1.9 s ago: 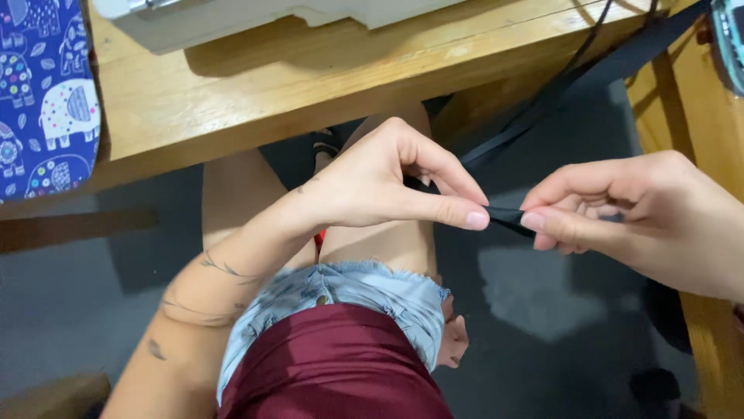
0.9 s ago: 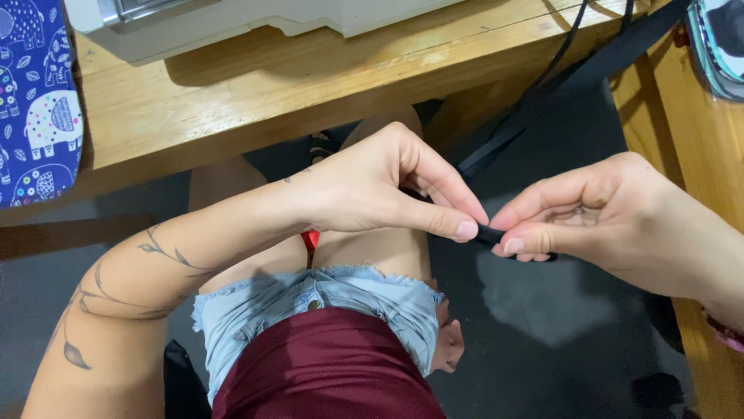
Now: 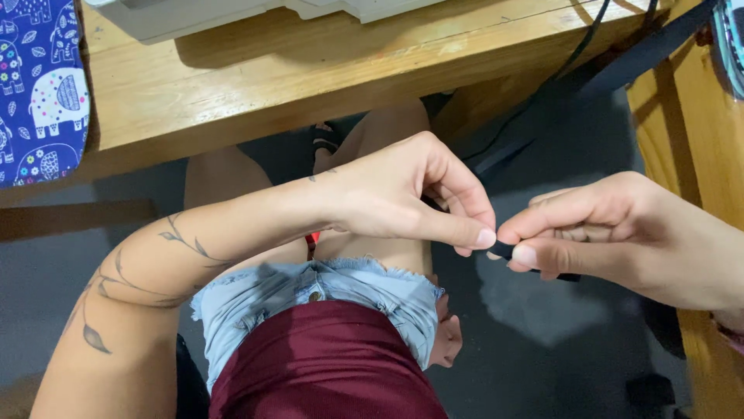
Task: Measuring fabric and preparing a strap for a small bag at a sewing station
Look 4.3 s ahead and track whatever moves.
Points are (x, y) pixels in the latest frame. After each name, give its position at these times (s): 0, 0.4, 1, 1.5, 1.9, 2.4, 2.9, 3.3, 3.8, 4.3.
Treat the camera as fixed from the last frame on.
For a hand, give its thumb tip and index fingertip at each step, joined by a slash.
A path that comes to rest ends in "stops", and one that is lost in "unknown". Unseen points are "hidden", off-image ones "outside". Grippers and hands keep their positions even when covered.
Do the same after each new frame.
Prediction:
black fabric strap: (502, 249) (497, 254) (495, 230) (494, 225) (527, 226) (566, 219) (548, 223) (526, 223) (529, 213) (519, 202)
left hand: (490, 247)/(491, 250) (491, 253)/(489, 253) (473, 232)/(485, 207) (477, 235)/(484, 208) (506, 234)/(506, 215) (548, 216)/(554, 214) (543, 214)/(543, 222) (539, 212)/(521, 219) (553, 208)/(530, 223) (508, 227)/(521, 184)
right hand: (519, 264)/(490, 258) (505, 259)/(485, 259) (519, 232)/(529, 250) (515, 240)/(508, 248) (554, 253)/(534, 233) (587, 244)/(561, 226) (558, 241)/(534, 231) (522, 225)/(537, 243) (529, 213)/(526, 237) (551, 214)/(523, 242)

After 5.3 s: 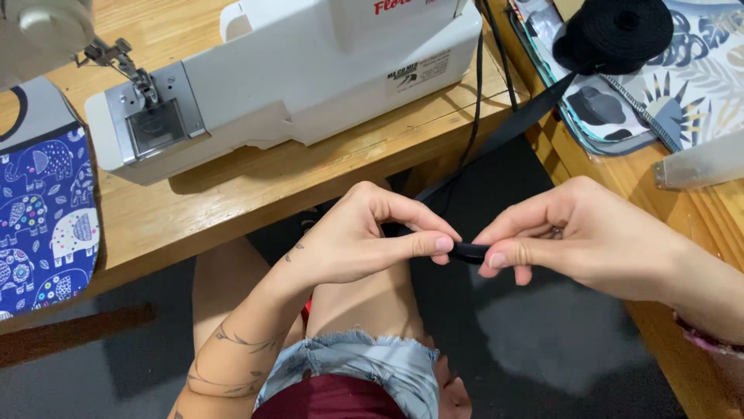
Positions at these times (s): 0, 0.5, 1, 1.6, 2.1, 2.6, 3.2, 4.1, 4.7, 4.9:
black fabric strap: (468, 250) (471, 252) (473, 260) (467, 250) (459, 265) (457, 210) (101, 370) (195, 338) (205, 332) (199, 332)
roll of black strap: (620, 29) (620, 29) (620, 29) (620, 29) (620, 29) (247, 168) outside outside stops
left hand: (450, 243)/(458, 243) (458, 246)/(455, 257) (462, 245)/(457, 263) (466, 271)/(466, 237) (460, 265)/(469, 248) outside/(441, 394) (87, 391)/(71, 371) (163, 365)/(186, 331) (171, 345)/(189, 318) (165, 349)/(176, 331)
right hand: (489, 257)/(471, 251) (488, 263)/(474, 266) (486, 269)/(464, 273) (492, 257)/(504, 281) (556, 104)/(567, 85) unknown

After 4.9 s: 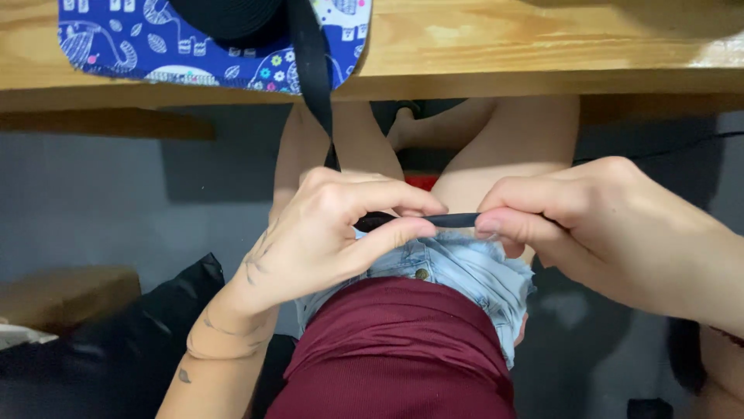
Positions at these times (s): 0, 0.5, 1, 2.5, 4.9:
black fabric strap: (453, 220) (464, 236) (468, 242) (450, 236) (482, 173)
roll of black strap: (232, 14) (232, 14) (232, 14) (232, 14) (155, 12)
left hand: (433, 230)/(443, 210) (423, 238)/(438, 236) (434, 254)/(445, 248) (446, 266)/(450, 235) (189, 21)/outside
right hand: (489, 227)/(510, 248) (508, 234)/(477, 263) (502, 239)/(497, 277) (488, 246)/(473, 239) (582, 258)/(576, 273)

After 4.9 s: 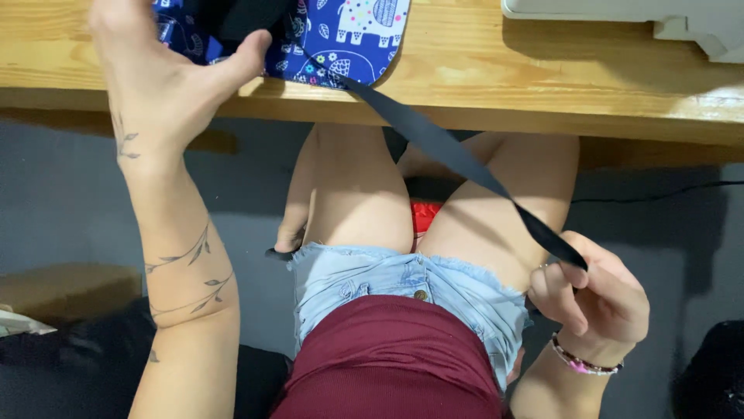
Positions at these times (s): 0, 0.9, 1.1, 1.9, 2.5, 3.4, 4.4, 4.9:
black fabric strap: (494, 186) (429, 215) (400, 231) (325, 212) (411, 209) (444, 217) (429, 239) (470, 246)
left hand: (261, 30)/outside (431, 253)/(443, 240) (386, 262)/(402, 255) (310, 246)/(331, 230) (418, 303)/(434, 286) (416, 250)/(413, 230) (393, 259)/(398, 181) (450, 243)/(460, 241)
right hand: (584, 269)/(578, 284) (469, 245)/(477, 244) (408, 242)/(445, 184) (457, 225)/(470, 202) (438, 259)/(432, 224) (428, 248)/(465, 239) (488, 255)/(480, 245) (488, 253)/(475, 256)

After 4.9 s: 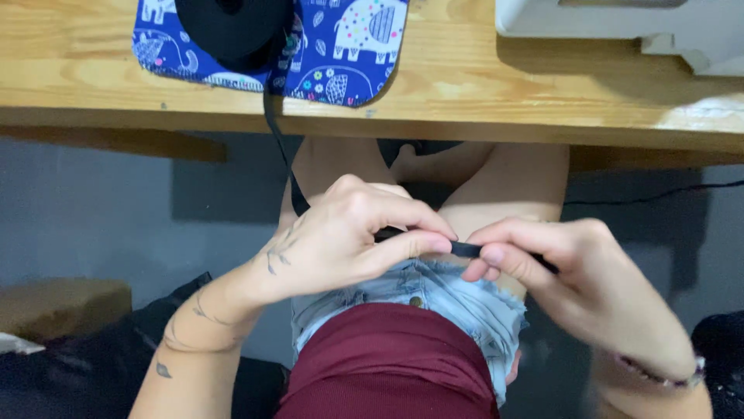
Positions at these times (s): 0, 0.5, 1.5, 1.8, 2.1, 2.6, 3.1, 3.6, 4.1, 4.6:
black fabric strap: (465, 249) (460, 262) (454, 256) (450, 252) (441, 233) (465, 221) (472, 229) (473, 243) (459, 246) (457, 240)
left hand: (446, 247)/(455, 245) (440, 255)/(445, 263) (429, 262)/(431, 256) (429, 251)/(435, 246) (432, 259)/(447, 223) (449, 223)/(446, 219) (455, 216)/(430, 241) (450, 225)/(426, 254) (453, 236)/(421, 256) (437, 242)/(424, 246)
right hand: (483, 255)/(470, 259) (478, 262)/(464, 283) (490, 259)/(461, 259) (470, 269)/(443, 245) (467, 241)/(452, 235) (483, 248)/(479, 240) (499, 252)/(483, 245) (500, 259)/(478, 259) (468, 254)/(461, 268) (478, 254)/(470, 269)

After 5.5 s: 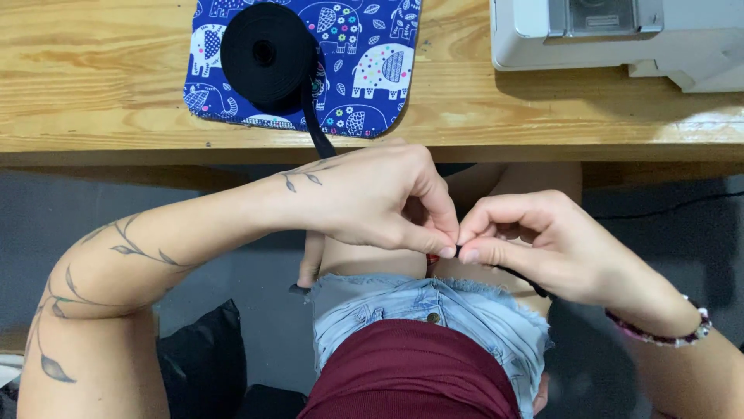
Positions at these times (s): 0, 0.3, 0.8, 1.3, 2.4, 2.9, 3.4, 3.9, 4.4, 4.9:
black fabric strap: (458, 250) (469, 246) (453, 221) (449, 214) (447, 214) (440, 181) (445, 190) (438, 184) (441, 201) (433, 201)
left hand: (450, 253)/(448, 258) (461, 251)/(453, 251) (431, 230)/(441, 216) (426, 214)/(432, 203) (432, 204)/(425, 216) (410, 170)/(418, 167) (421, 182)/(410, 187) (422, 174)/(424, 173) (420, 177)/(420, 180) (407, 174)/(418, 175)
right hand: (459, 259)/(461, 263) (471, 247)/(462, 249) (473, 234)/(457, 231) (470, 234)/(458, 229) (461, 214)/(444, 214) (465, 186)/(465, 192) (468, 202)/(466, 188) (469, 209)/(456, 196) (464, 223)/(439, 196) (454, 230)/(421, 183)

